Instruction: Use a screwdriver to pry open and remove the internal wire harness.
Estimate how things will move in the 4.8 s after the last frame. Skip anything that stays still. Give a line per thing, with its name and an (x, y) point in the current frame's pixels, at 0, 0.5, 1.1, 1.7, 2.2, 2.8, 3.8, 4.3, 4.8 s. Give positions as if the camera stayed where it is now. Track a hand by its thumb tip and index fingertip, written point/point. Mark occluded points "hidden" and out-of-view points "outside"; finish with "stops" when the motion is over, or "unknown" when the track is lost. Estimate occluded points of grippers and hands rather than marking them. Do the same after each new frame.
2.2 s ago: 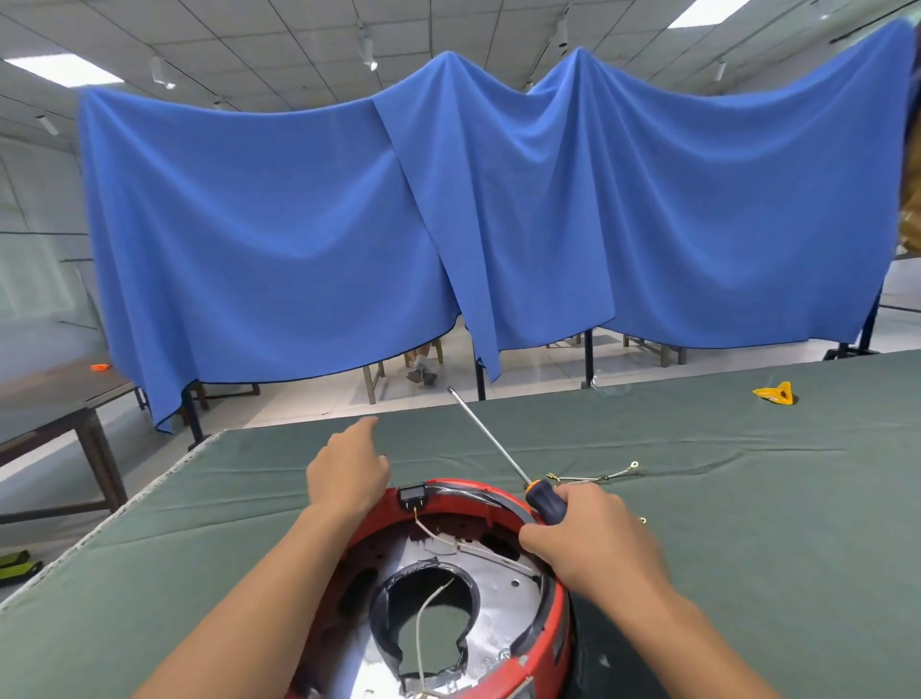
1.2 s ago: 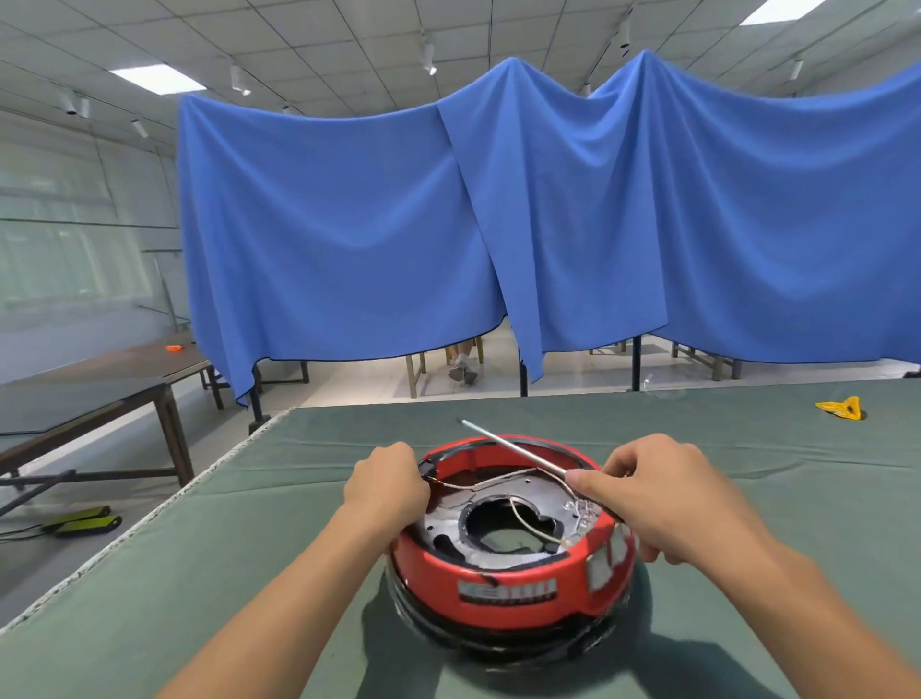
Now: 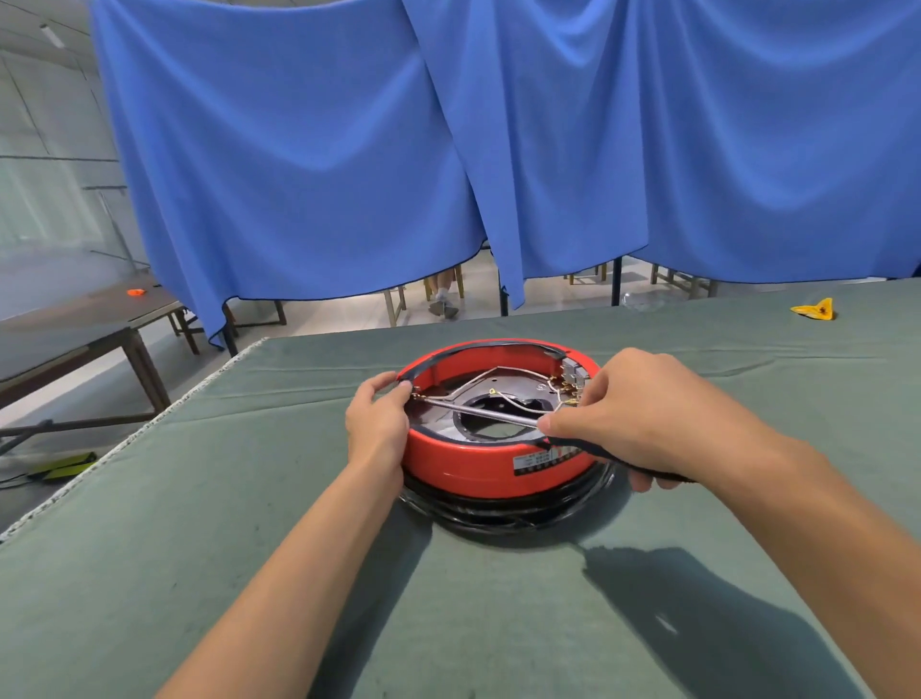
navy and orange screwdriver: (561, 434) (550, 442) (553, 425) (556, 425) (541, 442) (516, 453) (403, 469) (498, 474) (520, 452)
left hand: (410, 387)/(405, 374) (393, 394)/(393, 378) stops
right hand: (542, 421)/(588, 444) (527, 431)/(586, 438) (524, 413)/(575, 427) (530, 406)/(579, 435) (522, 419)/(568, 458) (491, 431)/(521, 493) (399, 428)/(364, 466) (484, 449)/(484, 511) (509, 432)/(511, 487)

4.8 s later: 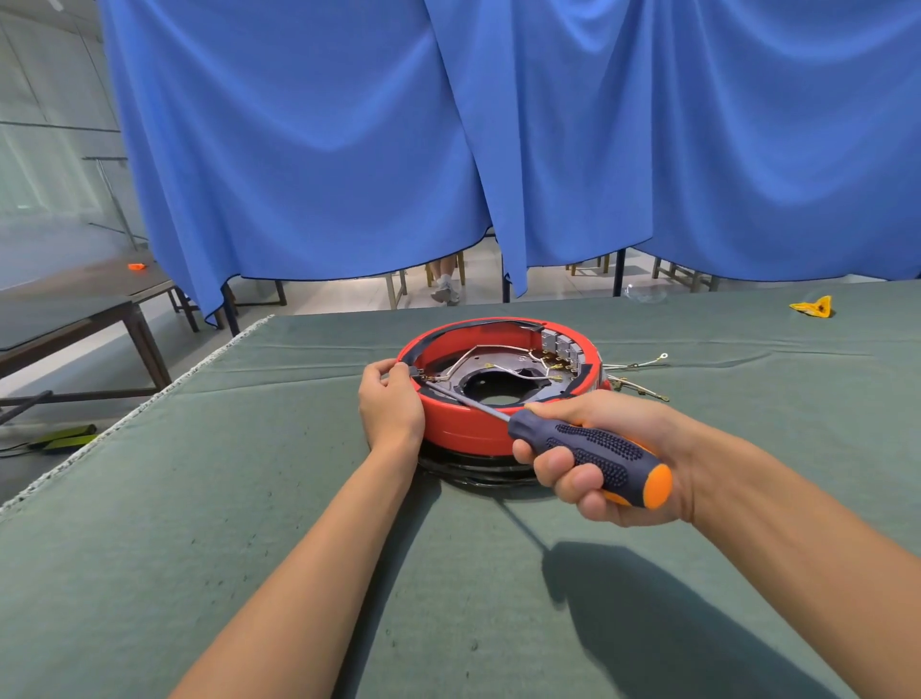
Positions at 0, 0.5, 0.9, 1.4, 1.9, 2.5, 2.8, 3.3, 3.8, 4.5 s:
round red and black appliance housing: (501, 401) (498, 400) (498, 394) (503, 401) (474, 426) (462, 426) (471, 420) stops
navy and orange screwdriver: (525, 425) (522, 424) (447, 431) (485, 393) (559, 357) (561, 357) (568, 359) (578, 318) (573, 320) (690, 375)
white wire harness with brass terminals: (497, 356) (497, 356) (497, 356) (497, 356) (496, 354) (498, 335) (518, 347) (439, 339) (526, 321) (615, 349)
left hand: (396, 365)/(402, 362) (394, 366)/(401, 361) (395, 370)/(403, 365) (410, 365)/(411, 363) (386, 380)/(407, 369) (511, 392)/(520, 340) (515, 378)/(500, 396) (451, 321)/(465, 313) (489, 325)/(523, 315) (581, 408)/(566, 383)
right hand: (515, 406)/(517, 457) (515, 407)/(516, 450) (423, 415)/(420, 436) (479, 365)/(470, 418) (535, 352)/(541, 381) (544, 363)/(545, 390) (550, 373)/(555, 395) (561, 353)/(560, 350) (531, 346)/(544, 334) (662, 387)/(665, 378)

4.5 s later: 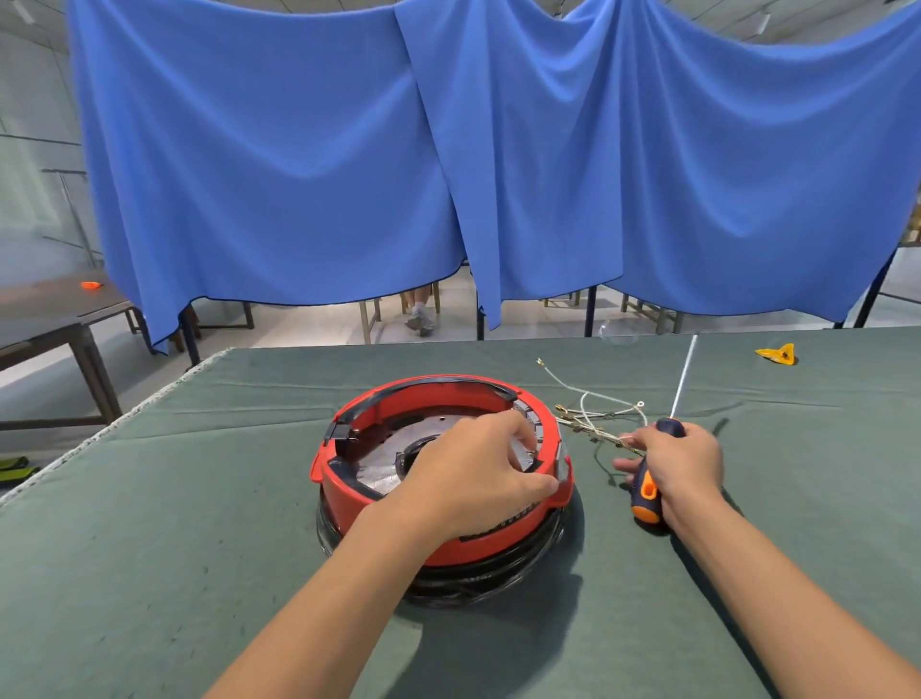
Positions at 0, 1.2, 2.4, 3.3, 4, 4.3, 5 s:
round red and black appliance housing: (442, 484) (425, 477) (449, 538) (455, 565) (451, 568) (449, 567) (452, 575)
navy and orange screwdriver: (668, 431) (569, 487) hidden hidden hidden hidden hidden
white wire harness with brass terminals: (593, 405) (569, 423) stops
small black power socket: (341, 431) (341, 431) (390, 411) (402, 428) (412, 427) (422, 416) (418, 417)
left hand: (559, 473)/(543, 443) (460, 427)/(463, 455) (388, 437)/(402, 393) (404, 428)/(402, 415) (412, 429)/(399, 415) (412, 423)/(407, 415) (405, 414)/(406, 406)
right hand: (639, 440)/(643, 432) (552, 421)/(547, 433) (439, 413)/(442, 378) (434, 392)/(454, 413) stops

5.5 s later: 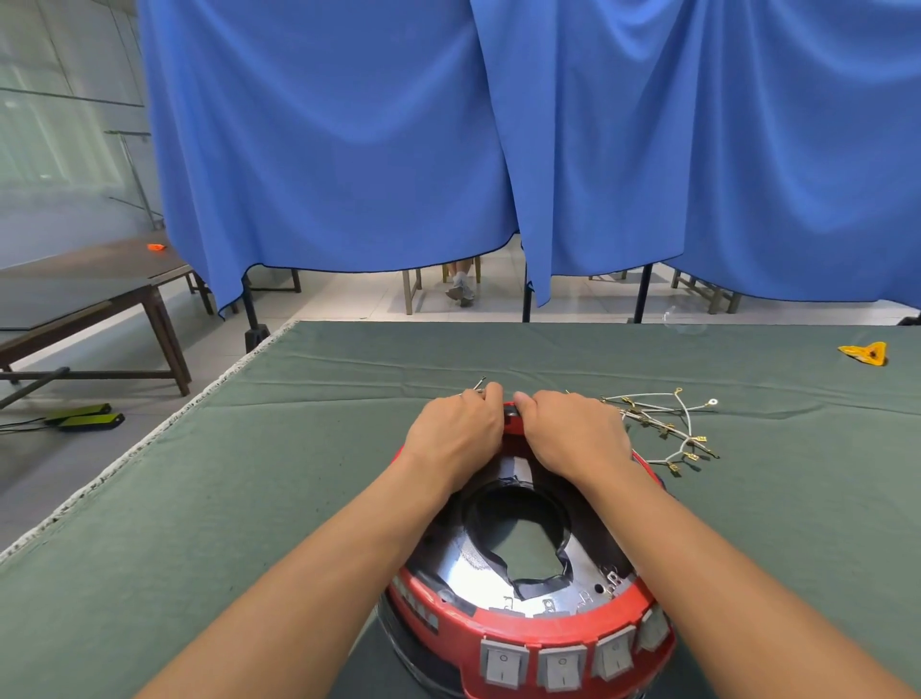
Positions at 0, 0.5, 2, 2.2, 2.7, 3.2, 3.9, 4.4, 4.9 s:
small black power socket: (509, 411) hidden hidden hidden hidden hidden (513, 371) (522, 373) (577, 357)
left hand: (492, 403)/(489, 394) (495, 401)/(495, 391) (491, 415)/(492, 398) (495, 417)/(491, 409) (495, 413)/(493, 412) (498, 393)/(495, 397) (506, 396)/(501, 370) (524, 418)/(525, 362) (510, 395)/(509, 330)
right hand: (516, 384)/(531, 405) (523, 385)/(529, 401) (519, 383)/(534, 404) (517, 383)/(530, 405) (517, 383)/(531, 404) (516, 382)/(532, 403) (516, 365)/(516, 380) (507, 385)/(506, 389) (579, 350)/(585, 356)

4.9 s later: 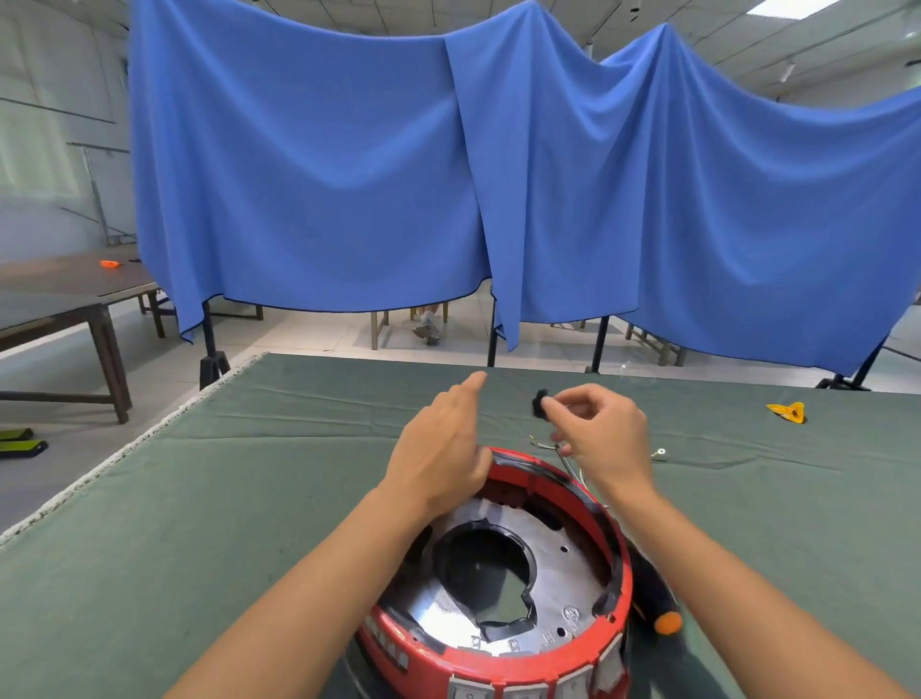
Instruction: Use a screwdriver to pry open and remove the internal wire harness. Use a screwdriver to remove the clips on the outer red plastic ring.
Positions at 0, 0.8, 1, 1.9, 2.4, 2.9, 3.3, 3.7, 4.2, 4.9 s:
round red and black appliance housing: (489, 587) (486, 601) (500, 622) (446, 485) (452, 464) (452, 462) (454, 459) (454, 460) (453, 454) (441, 454)
navy and orange screwdriver: (627, 548) (624, 542) (630, 550) (614, 438) (622, 425) (653, 390) (650, 394) (632, 397) (621, 389) (551, 323)
small black power socket: (543, 406) (604, 489) stops
left hand: (480, 439)/(481, 378) (475, 439)/(479, 429) (521, 445)/(519, 449) (519, 481)/(509, 485) (470, 464)/(467, 477) (496, 486)/(479, 470) (498, 497)/(480, 469) (497, 489)/(477, 466) (492, 483)/(473, 464) (494, 503)/(475, 459)
right hand: (544, 400)/(550, 406) (600, 507)/(626, 524) (600, 525)/(633, 556) (628, 442)/(579, 410) (581, 403)/(603, 431) (629, 331)/(625, 379) (630, 359)/(630, 386) (612, 358)/(624, 390) (602, 350)/(623, 383) (532, 286)/(552, 315)

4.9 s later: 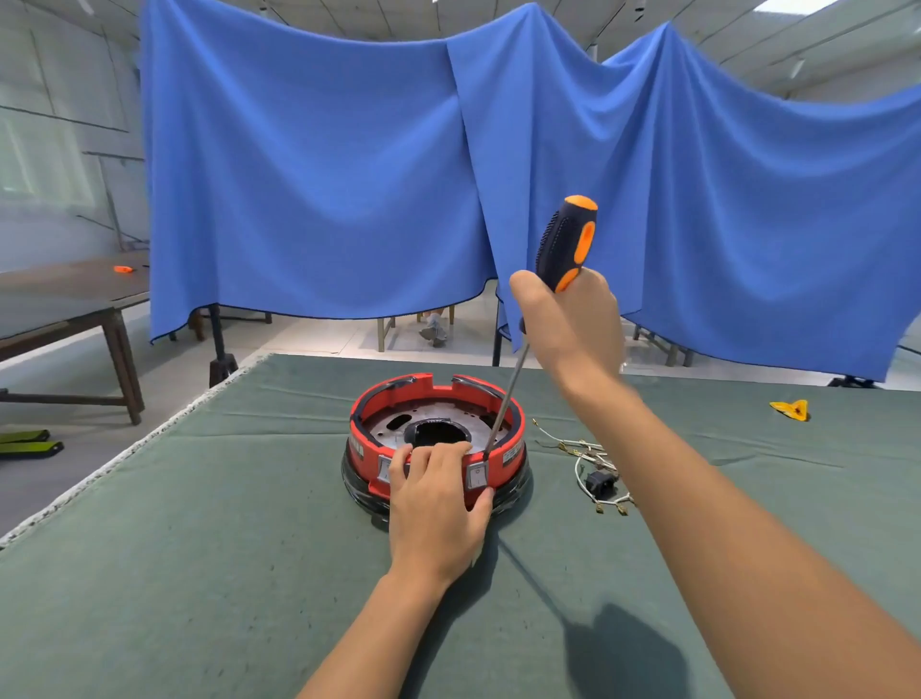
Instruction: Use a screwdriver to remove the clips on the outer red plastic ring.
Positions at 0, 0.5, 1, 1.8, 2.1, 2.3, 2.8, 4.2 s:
navy and orange screwdriver: (535, 317) (484, 289) (547, 322) (542, 328) (538, 341) (540, 335) (542, 338) (463, 312)
left hand: (490, 497)/(470, 454) (477, 524)/(467, 466) (471, 491)/(450, 437) (468, 492)/(449, 437) (468, 493)/(449, 438) (469, 493)/(448, 438) (470, 493)/(448, 440) (468, 497)/(448, 448)
right hand: (522, 282)/(541, 311) (470, 265)/(487, 286) (540, 287)/(547, 319) (531, 290)/(543, 323) (527, 303)/(533, 335) (529, 296)/(542, 329) (533, 300)/(549, 331) (445, 277)/(469, 297)

